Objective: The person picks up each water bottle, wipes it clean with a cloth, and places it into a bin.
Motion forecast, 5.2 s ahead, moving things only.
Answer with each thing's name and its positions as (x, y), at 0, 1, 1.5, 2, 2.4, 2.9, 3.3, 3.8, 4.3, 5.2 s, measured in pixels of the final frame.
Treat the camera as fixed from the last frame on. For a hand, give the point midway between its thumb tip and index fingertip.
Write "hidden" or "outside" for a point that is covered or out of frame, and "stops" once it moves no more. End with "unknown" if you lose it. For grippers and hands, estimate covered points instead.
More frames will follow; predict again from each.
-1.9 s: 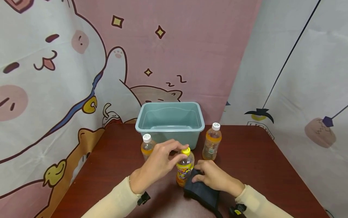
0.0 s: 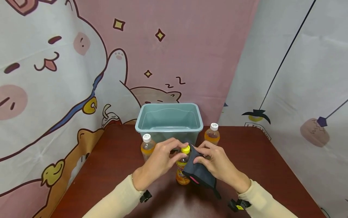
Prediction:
dark gray cloth with pink patch: (200, 170) (202, 187) (202, 188) (200, 181) (201, 171) (200, 170) (203, 167) (209, 163) (207, 164) (200, 173)
right hand: (197, 156) (195, 177) (196, 177) (195, 165) (198, 157) (196, 153) (202, 153) (210, 150) (206, 151) (198, 161)

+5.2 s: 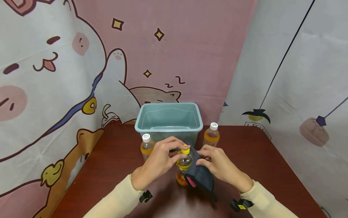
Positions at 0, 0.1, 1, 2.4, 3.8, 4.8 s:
dark gray cloth with pink patch: (200, 173) (200, 175) (200, 187) (195, 170) (202, 182) (203, 185)
right hand: (198, 160) (198, 162) (195, 175) (195, 153) (197, 167) (195, 170)

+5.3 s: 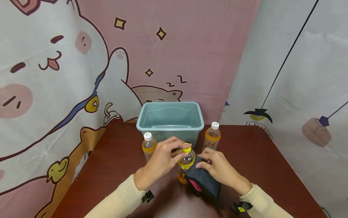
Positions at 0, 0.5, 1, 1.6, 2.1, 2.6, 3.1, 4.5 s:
dark gray cloth with pink patch: (203, 178) (201, 169) (199, 169) (202, 170) (204, 181) (204, 186) (204, 187) (204, 168)
right hand: (198, 163) (198, 152) (196, 153) (199, 157) (199, 166) (196, 176) (197, 174) (200, 155)

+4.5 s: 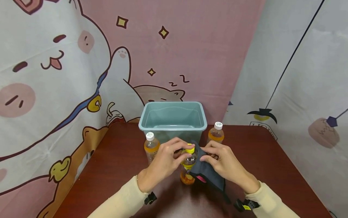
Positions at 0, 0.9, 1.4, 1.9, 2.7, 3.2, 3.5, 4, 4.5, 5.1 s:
dark gray cloth with pink patch: (207, 169) (204, 169) (209, 166) (207, 164) (205, 167) (206, 171) (207, 176) (206, 182) (206, 184) (205, 181)
right hand: (203, 155) (200, 155) (205, 152) (204, 151) (198, 155) (199, 157) (199, 161) (197, 172) (196, 174) (197, 168)

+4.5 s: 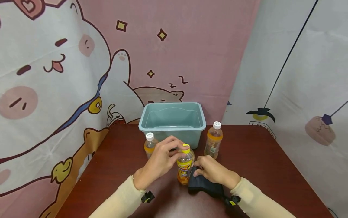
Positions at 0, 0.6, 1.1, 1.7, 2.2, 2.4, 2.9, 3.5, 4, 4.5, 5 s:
dark gray cloth with pink patch: (205, 183) (204, 180) (205, 173) (206, 166) (203, 165) (203, 165) (204, 167) (204, 180) (203, 184) (202, 181) (203, 174)
right hand: (195, 173) (196, 167) (198, 159) (197, 151) (195, 151) (195, 151) (197, 153) (197, 169) (197, 175) (196, 172) (198, 161)

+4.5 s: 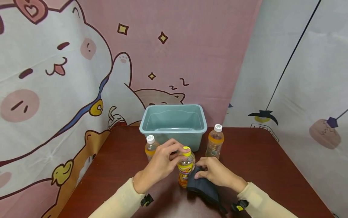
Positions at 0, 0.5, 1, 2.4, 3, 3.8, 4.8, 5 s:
dark gray cloth with pink patch: (203, 185) (204, 178) (199, 169) (206, 182) (205, 186) (205, 178) (210, 169) (211, 168)
right hand: (197, 175) (198, 164) (198, 153) (199, 175) (198, 179) (199, 166) (204, 157) (207, 156)

